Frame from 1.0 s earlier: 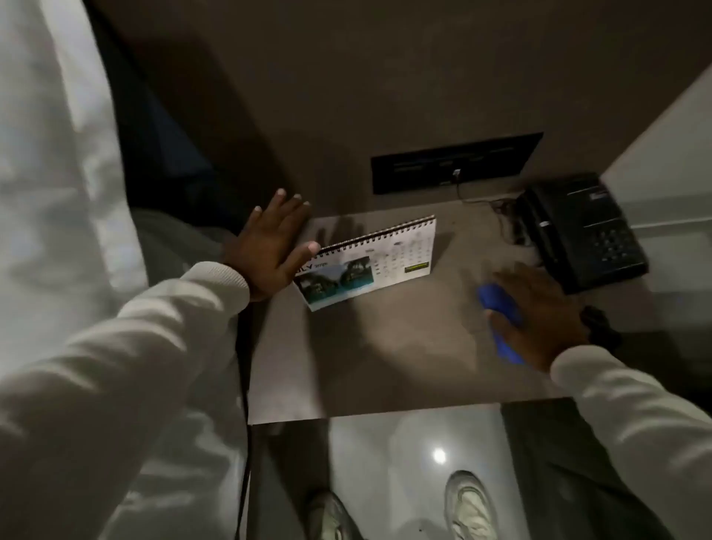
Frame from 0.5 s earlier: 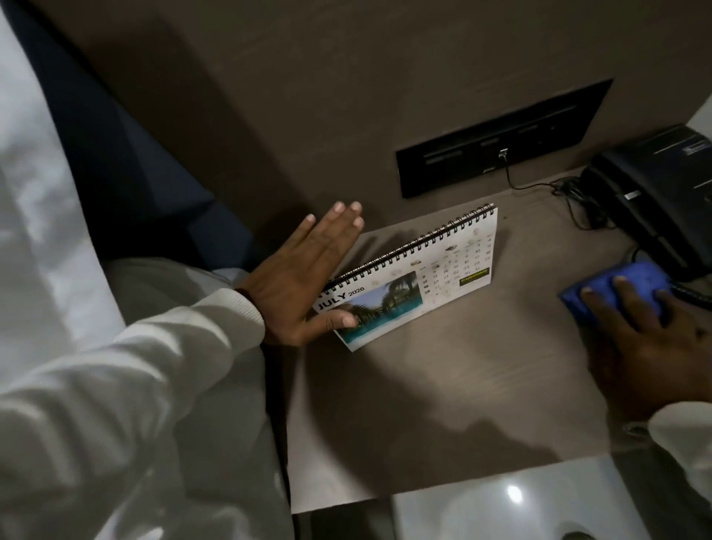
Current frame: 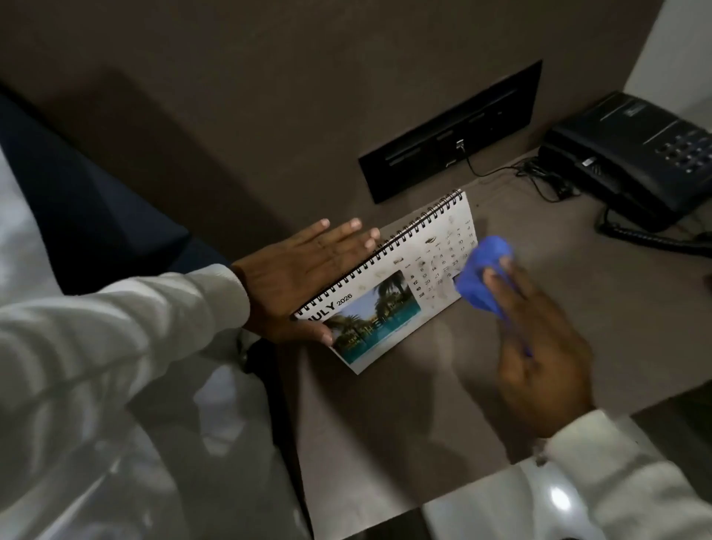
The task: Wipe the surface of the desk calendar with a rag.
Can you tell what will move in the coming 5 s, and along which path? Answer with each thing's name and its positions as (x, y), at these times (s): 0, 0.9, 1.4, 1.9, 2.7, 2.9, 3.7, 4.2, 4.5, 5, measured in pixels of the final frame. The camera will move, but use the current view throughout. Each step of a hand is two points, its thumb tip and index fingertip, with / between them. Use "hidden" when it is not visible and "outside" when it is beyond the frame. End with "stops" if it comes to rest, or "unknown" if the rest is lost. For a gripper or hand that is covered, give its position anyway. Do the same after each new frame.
blue rag: (487, 276) (430, 258) (449, 240) (460, 220) (426, 287) (407, 309) (440, 273) (465, 253) (376, 339) (402, 302)
left hand: (343, 335)/(371, 233) (342, 340)/(377, 237) (340, 345)/(378, 237) (340, 345)/(379, 238) (385, 321)/(417, 219) (383, 322)/(411, 226) (381, 319)/(411, 228) (382, 320)/(411, 228) (387, 319)/(413, 225) (385, 315)/(409, 225)
right hand: (509, 318)/(497, 272) (414, 286)/(438, 255) (439, 272)/(457, 233) (452, 259)/(467, 215) (416, 322)/(419, 281) (408, 321)/(405, 294) (443, 286)/(450, 259) (466, 265)/(477, 237) (371, 356)/(368, 325) (389, 322)/(391, 286)

